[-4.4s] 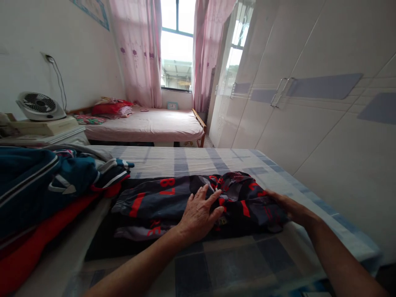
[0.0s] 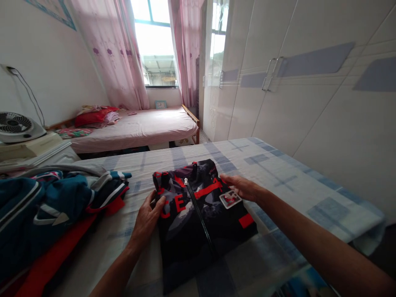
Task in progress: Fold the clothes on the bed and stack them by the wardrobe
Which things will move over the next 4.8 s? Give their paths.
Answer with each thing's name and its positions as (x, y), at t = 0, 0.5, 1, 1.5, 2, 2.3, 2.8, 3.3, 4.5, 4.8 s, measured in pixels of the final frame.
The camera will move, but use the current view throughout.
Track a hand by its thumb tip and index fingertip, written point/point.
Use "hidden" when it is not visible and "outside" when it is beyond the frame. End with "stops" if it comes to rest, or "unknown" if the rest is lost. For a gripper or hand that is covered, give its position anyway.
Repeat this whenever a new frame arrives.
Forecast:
black jacket with red lettering: (201, 219) (208, 213) (305, 136) (289, 166) (231, 180) stops
teal varsity jacket with grey sleeves: (43, 210) (43, 210) (43, 210) (43, 210) (43, 210) (43, 210) outside (153, 226) (162, 249) (161, 251)
left hand: (164, 195)/(161, 188) (165, 196)/(162, 189) (163, 197)/(164, 195) (164, 197)/(165, 197) (163, 196)/(169, 197) (154, 199)/(159, 194) outside (208, 261)/(213, 246) (137, 262)/(141, 251) (137, 262)/(137, 248)
right hand: (219, 176)/(215, 182) (215, 186)/(210, 185) (291, 146)/(284, 145) (298, 173)/(302, 172) (241, 165)/(244, 155) (208, 184)/(208, 175) (208, 186)/(205, 181) (208, 184)/(207, 180) (189, 180)/(181, 164) (175, 183)/(171, 176)

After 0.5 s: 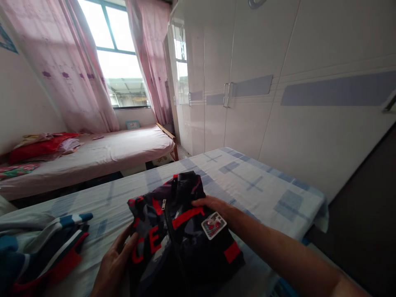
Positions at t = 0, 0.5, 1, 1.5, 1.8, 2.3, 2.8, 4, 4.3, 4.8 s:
black jacket with red lettering: (183, 239) (240, 153) (248, 173) (190, 202) stops
teal varsity jacket with grey sleeves: (34, 243) (34, 243) (34, 243) (34, 243) (34, 243) hidden (115, 279) (138, 293) (136, 294) (163, 243)
left hand: (137, 231)/(135, 222) (135, 232)/(138, 229) (136, 232)/(139, 231) (135, 232)/(143, 230) (123, 240)/(129, 231) outside outside/(192, 277) outside outside unknown
right hand: (192, 204)/(188, 204) (250, 154)/(245, 153) (262, 174)/(265, 173) (215, 177)/(216, 167) (187, 204)/(186, 194) (187, 206)/(184, 200) (186, 203)/(185, 198) (165, 204)/(155, 188) (148, 212)/(144, 205) (232, 143)/(234, 136)

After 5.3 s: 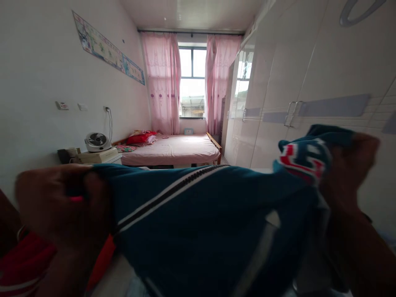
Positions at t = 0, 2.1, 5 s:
teal varsity jacket with grey sleeves: (210, 227) (194, 243) (219, 194)
left hand: (105, 168)/(102, 163) (134, 236)/(136, 237) (171, 198)/(173, 199)
right hand: (321, 139)/(324, 128) (254, 191)/(252, 181) (282, 194)/(280, 193)

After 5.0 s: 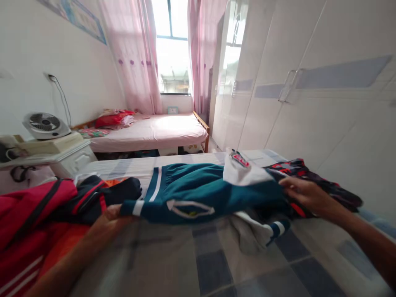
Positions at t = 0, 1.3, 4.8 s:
teal varsity jacket with grey sleeves: (207, 194) (215, 240) (197, 253)
left hand: (140, 209)/(146, 205) (144, 222)/(145, 213) outside
right hand: (283, 186)/(279, 184) (278, 183)/(273, 183) outside/(304, 286)

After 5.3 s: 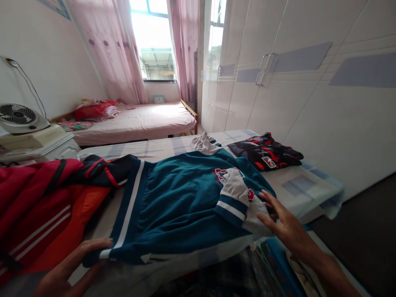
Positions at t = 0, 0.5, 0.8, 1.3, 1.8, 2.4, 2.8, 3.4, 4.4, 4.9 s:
teal varsity jacket with grey sleeves: (186, 200) (189, 185) (191, 183) (190, 188) (189, 190) (191, 190) (195, 186) (196, 186) (194, 189) (192, 189)
right hand: (259, 213)/(258, 192) (252, 144)/(249, 143) (246, 161)/(249, 158) (268, 186)/(260, 183) (255, 184)/(253, 185) (253, 176)/(251, 172) (238, 187)/(236, 186) (239, 188)/(236, 185) (245, 179)/(241, 176) (248, 172)/(246, 173)

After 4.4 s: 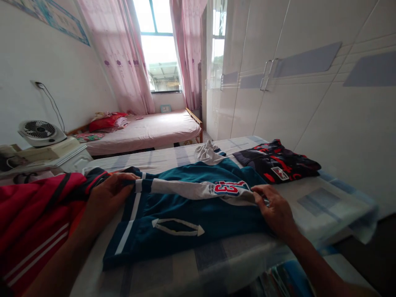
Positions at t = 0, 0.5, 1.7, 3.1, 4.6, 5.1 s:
left hand: (136, 185)/(135, 179) (122, 204)/(120, 203) (206, 187)/(205, 186) (155, 178)/(156, 172) (131, 203)/(148, 202) (188, 205)/(187, 190)
right hand: (253, 194)/(249, 190) (256, 186)/(254, 187) (237, 217)/(235, 218) (219, 157)/(222, 157) (245, 188)/(251, 193) (224, 163)/(229, 165)

